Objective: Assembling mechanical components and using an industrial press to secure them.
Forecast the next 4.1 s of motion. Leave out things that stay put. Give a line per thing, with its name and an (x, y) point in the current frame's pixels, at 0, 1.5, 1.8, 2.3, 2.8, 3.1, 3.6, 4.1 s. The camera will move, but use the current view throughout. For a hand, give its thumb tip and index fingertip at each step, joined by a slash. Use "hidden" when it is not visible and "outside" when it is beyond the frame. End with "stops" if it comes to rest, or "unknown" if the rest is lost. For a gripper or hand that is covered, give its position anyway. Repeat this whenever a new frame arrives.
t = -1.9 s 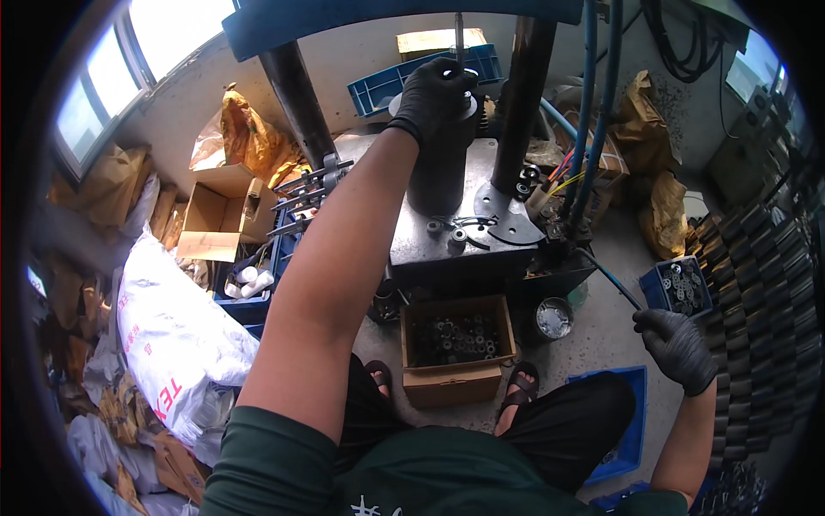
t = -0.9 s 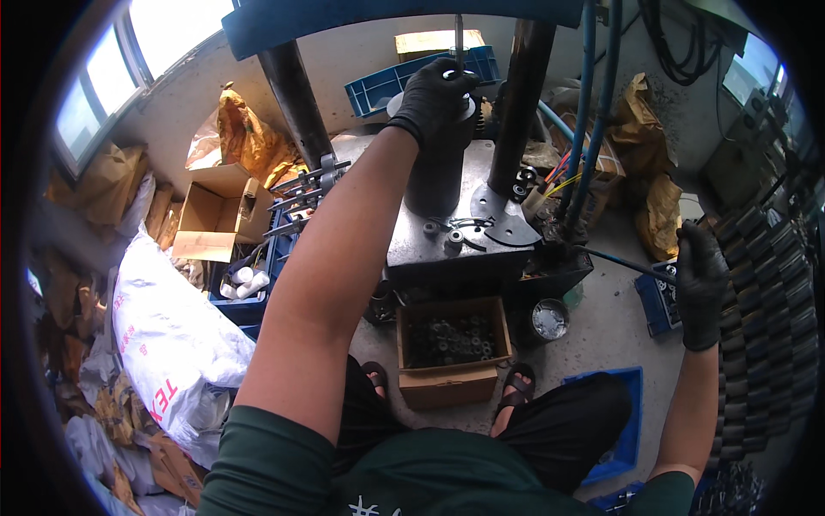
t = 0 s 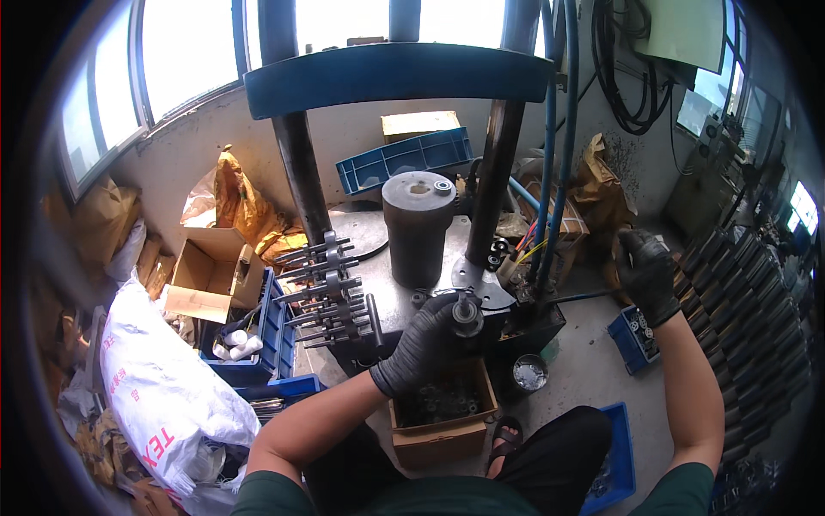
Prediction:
blue press lever with metal ball knob: (589, 295) (602, 327) stops
steel shaft with round rotor: (467, 315) (446, 356) (443, 374) (507, 402) (695, 479) outside outside outside
left hand: (465, 332)/(468, 297) (449, 355)/(448, 338) (438, 366)/(437, 347) (476, 354)/(477, 340) (464, 335)/(466, 329) (470, 349)/(473, 341) (467, 350)/(470, 340) (464, 353)/(465, 343)
right hand: (619, 248)/(621, 236) (516, 344)/(495, 342) (457, 363)/(452, 350) (515, 364)/(503, 365) (703, 472)/(699, 468) outside unknown

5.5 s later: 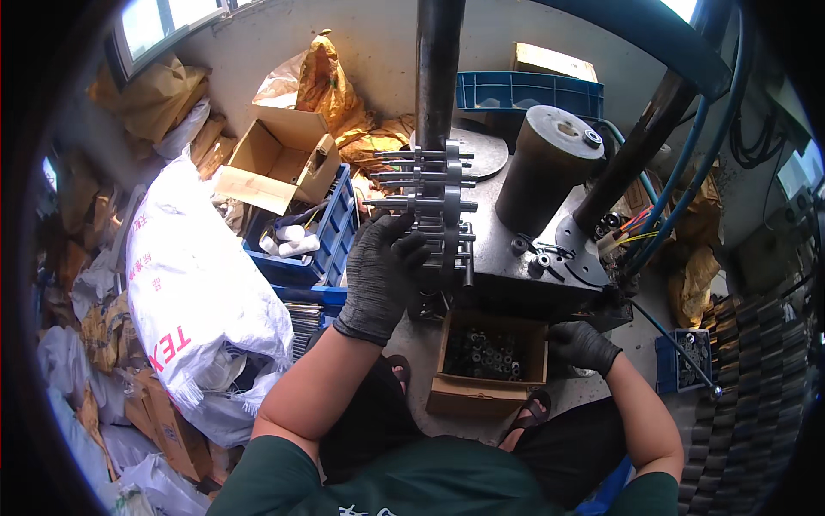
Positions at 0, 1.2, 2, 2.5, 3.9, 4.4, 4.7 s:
steel shaft with round rotor: (425, 205) (540, 372) (538, 335) (539, 325) (584, 95) (587, 100) (591, 102)
left hand: (387, 219)/(401, 212) (549, 382)/(553, 371) (551, 349)/(557, 331) (546, 343)/(558, 324) (595, 121)/(594, 101) (591, 132)/(596, 102) (601, 120)/(597, 98)
right hand: (552, 349)/(545, 339) (538, 264)/(542, 256) (607, 149)/(609, 142) (606, 146)/(606, 137) (534, 312)/(523, 323) (544, 352)/(536, 342) (606, 372)/(610, 358)

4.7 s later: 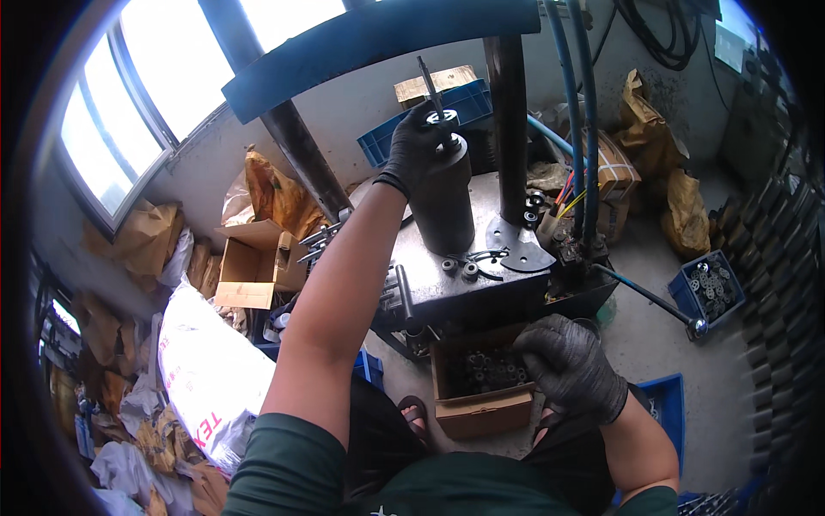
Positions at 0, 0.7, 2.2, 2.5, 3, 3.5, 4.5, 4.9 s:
blue press lever with metal ball knob: (647, 294) (630, 285) (630, 294) (627, 248) (632, 300) (631, 304) (630, 304) (631, 295)
left hand: (454, 124)/(447, 105) (462, 129)/(449, 108) (464, 120)/(455, 107) (463, 120)/(458, 118) (466, 120)/(454, 116) stops
right hand: (529, 357)/(524, 342) (645, 335)/(648, 311) (667, 327)/(662, 311) (681, 171)/(680, 154) (659, 354)/(652, 340) (655, 363)/(648, 352) (657, 359)/(649, 349) (668, 328)/(662, 315)

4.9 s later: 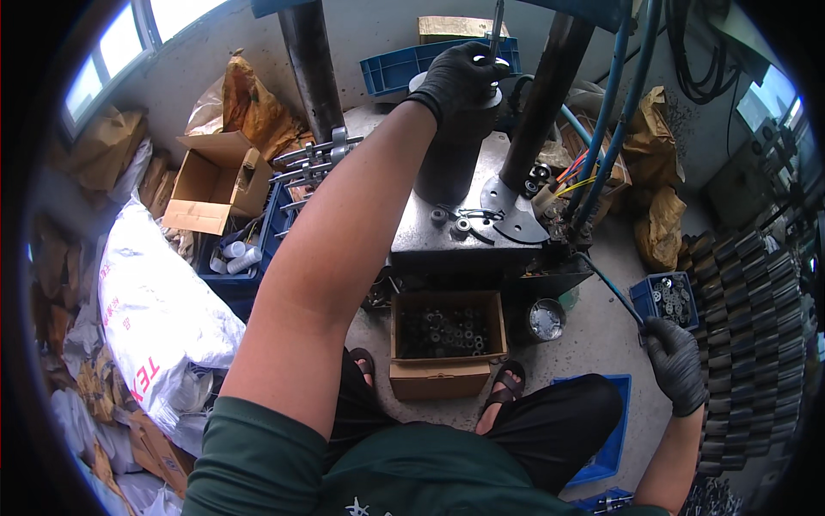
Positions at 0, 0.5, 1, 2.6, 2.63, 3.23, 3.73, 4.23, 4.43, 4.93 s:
blue press lever with metal ball knob: (616, 292) (646, 227) (640, 259) (637, 293) stops
steel shaft with round rotor: (492, 59) (493, 59) (485, 195) (458, 309) (458, 314) (527, 329) (670, 459) outside outside hidden
left hand: (511, 72)/(493, 64) (509, 77)/(498, 61) (493, 222)/(490, 177) (450, 311)/(457, 276) (445, 315)/(453, 277) (425, 264)/(432, 240) (448, 292)/(460, 271) (456, 316)/(467, 299) (457, 321)/(469, 306) (458, 325)/(475, 311)
right hand: (654, 334)/(650, 321) (692, 147)/(694, 147) (690, 212)/(695, 207) (505, 297)/(487, 291) (489, 299)/(474, 290) (554, 299)/(519, 309) (693, 458)/(685, 441) outside outside outside

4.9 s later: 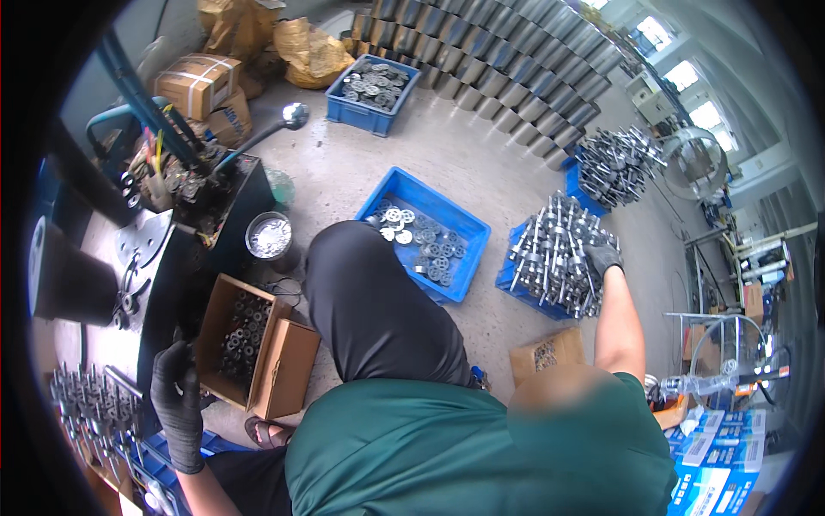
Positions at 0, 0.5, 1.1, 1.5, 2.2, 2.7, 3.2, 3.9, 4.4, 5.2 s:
steel shaft with round rotor: hidden hidden (114, 410) (108, 426) (113, 407) (118, 387) (190, 317) (177, 330) (168, 340) (60, 330)
left hand: (197, 360)/(191, 337) (179, 359)/(166, 335) (113, 420)/(117, 402) (100, 409)/(103, 407) (117, 403)/(104, 398) (116, 377)/(99, 377) (199, 320)/(203, 315) (180, 321)/(189, 321) (181, 341)/(183, 329) (79, 323)/(57, 313)
right hand: (598, 250)/(607, 254) (459, 168)/(462, 159) (256, 325)/(248, 317) (239, 308)/(238, 301) (202, 286)/(199, 282) (191, 295)/(186, 286) (148, 287)/(143, 281) (55, 203)/(59, 186) (63, 219)/(67, 203) (195, 324)/(190, 325)

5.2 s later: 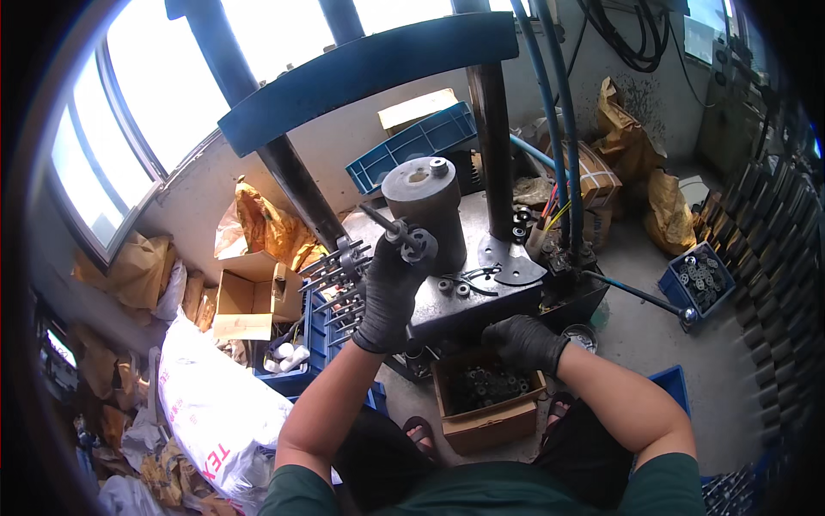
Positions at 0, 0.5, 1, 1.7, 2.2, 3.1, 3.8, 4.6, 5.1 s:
blue press lever with metal ball knob: (634, 293) (634, 293) (634, 293) (623, 294) (617, 305) (621, 299) (622, 288) (621, 302) (619, 299)
steel shaft with round rotor: (405, 239) (422, 139) (426, 138) (434, 137) (432, 138) (436, 139) (431, 140) (436, 139) (440, 138)
left hand: (430, 259)/(414, 228) (439, 145)/(429, 132) (441, 147)/(433, 131) (449, 147)/(433, 131) (451, 145)/(436, 131) (451, 143)/(441, 136) stops
right hand: (496, 350)/(489, 346) (490, 367)/(478, 366) (498, 386)/(487, 383) (645, 342)/(639, 323) (648, 359)/(647, 355) (657, 331)/(650, 321) (660, 296)/(651, 277) (653, 350)/(646, 337) (654, 344)/(647, 331)

